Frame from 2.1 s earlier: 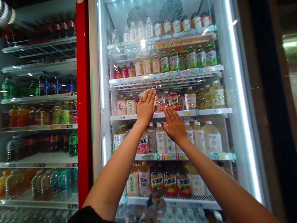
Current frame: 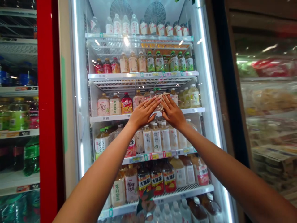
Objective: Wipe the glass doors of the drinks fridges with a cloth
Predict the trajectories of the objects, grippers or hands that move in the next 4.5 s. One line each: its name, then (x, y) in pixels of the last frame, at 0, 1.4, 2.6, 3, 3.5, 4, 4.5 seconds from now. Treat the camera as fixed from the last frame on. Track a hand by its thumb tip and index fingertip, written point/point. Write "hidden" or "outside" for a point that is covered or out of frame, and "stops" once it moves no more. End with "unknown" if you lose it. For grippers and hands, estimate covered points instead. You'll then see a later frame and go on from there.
beige cleaning cloth: (162, 103) (179, 100) (179, 96) (182, 96) (189, 94) (191, 94) (197, 97)
left hand: (155, 114)/(161, 100) (171, 111)/(178, 97) (170, 112)/(177, 98) (172, 111)/(179, 98) (183, 110)/(191, 96) (188, 109)/(195, 96) (191, 112)/(201, 99)
right hand: (163, 110)/(158, 97) (179, 108)/(172, 97) (183, 103)/(178, 92) (185, 103)/(180, 91) (190, 103)/(185, 92) (194, 103)/(188, 93) (199, 104)/(193, 95)

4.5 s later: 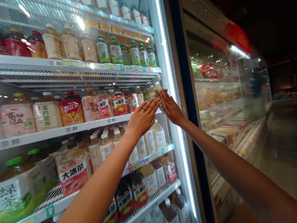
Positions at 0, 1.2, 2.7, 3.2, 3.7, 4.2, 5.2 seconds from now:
beige cleaning cloth: (160, 97) (174, 95) (177, 99) (174, 101) (168, 102) (164, 102) (162, 101)
left hand: (154, 116)/(162, 100) (154, 116)/(160, 102) (153, 117)/(161, 101) (153, 117)/(159, 102) (153, 117)/(160, 102) (153, 117)/(160, 101) (134, 130)/(143, 116)
right hand: (162, 105)/(156, 95) (174, 100)/(172, 90) (178, 104)/(177, 94) (174, 108)/(173, 97) (170, 108)/(169, 97) (164, 111)/(162, 99) (163, 110)/(161, 97)

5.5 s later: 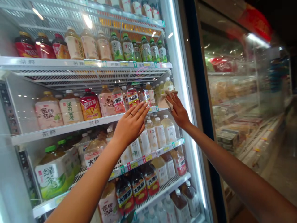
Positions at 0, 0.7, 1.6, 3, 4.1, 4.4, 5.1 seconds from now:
beige cleaning cloth: (169, 98) (170, 97) (167, 100) (158, 98) (155, 100) (158, 102) (157, 102)
right hand: (171, 108)/(167, 96) (171, 106)/(169, 93) (170, 109)/(167, 98) (162, 107)/(159, 94) (157, 110)/(155, 96) (160, 111)/(159, 97) (159, 112)/(156, 98)

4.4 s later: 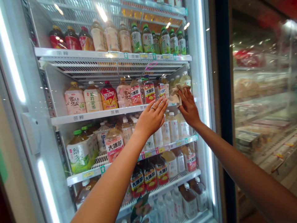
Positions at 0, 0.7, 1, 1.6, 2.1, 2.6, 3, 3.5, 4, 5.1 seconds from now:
beige cleaning cloth: (176, 95) (176, 95) (178, 96) (177, 96) (178, 95) (173, 98) (167, 102) (162, 103) (158, 104) (152, 112)
left hand: (163, 116)/(168, 103) (163, 116)/(167, 103) (162, 116)/(168, 102) (162, 116)/(167, 103) (155, 123)/(161, 109) (142, 120)/(148, 102) (142, 122)/(148, 103) (142, 121)/(147, 104) (142, 121)/(147, 104) (131, 128)/(132, 109)
right hand: (178, 104)/(179, 90) (176, 105)/(175, 91) (179, 106)/(178, 92) (177, 105)/(177, 91) (177, 106)/(176, 91) (177, 106)/(174, 92) (172, 111)/(167, 98) (167, 112)/(160, 99) (164, 113)/(160, 99) (159, 120)/(150, 107)

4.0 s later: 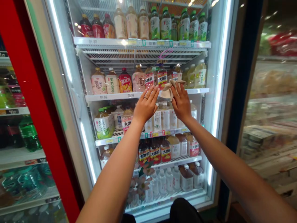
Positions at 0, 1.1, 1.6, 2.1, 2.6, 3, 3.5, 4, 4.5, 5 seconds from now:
beige cleaning cloth: (170, 90) (163, 97) (156, 94) (157, 90) (161, 93) (162, 94) (160, 94) (152, 88) (153, 96) (155, 96)
left hand: (154, 104)/(160, 89) (145, 109)/(147, 93) (144, 110)/(147, 95) (144, 111)/(147, 96) (157, 100)/(165, 84) (156, 101)/(165, 92) (154, 100)/(164, 91) (152, 97)/(157, 85) (155, 105)/(157, 93) (154, 104)/(161, 96)
right hand: (174, 99)/(172, 86) (168, 105)/(163, 92) (159, 103)/(155, 89) (160, 100)/(155, 86) (162, 101)/(164, 84) (166, 105)/(169, 90) (167, 107)/(170, 92) (164, 117)/(168, 105) (164, 120)/(167, 108) (164, 120)/(167, 108)

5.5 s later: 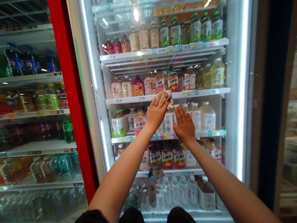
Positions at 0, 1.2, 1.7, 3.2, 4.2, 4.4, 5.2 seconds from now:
beige cleaning cloth: (165, 99) (153, 94) (145, 96) (138, 101) (132, 98) (133, 99) (131, 101)
left hand: (163, 106)/(170, 98) (153, 104)/(159, 95) (144, 105)/(149, 93) (136, 112)/(141, 96) (130, 107)/(138, 93) (132, 108)/(138, 99) (126, 110)/(136, 103)
right hand: (174, 122)/(176, 109) (174, 122)/(176, 109) (174, 122)/(176, 109) (175, 122)/(177, 110) (163, 124)/(158, 113) (148, 125)/(139, 115) (147, 125)/(140, 115)

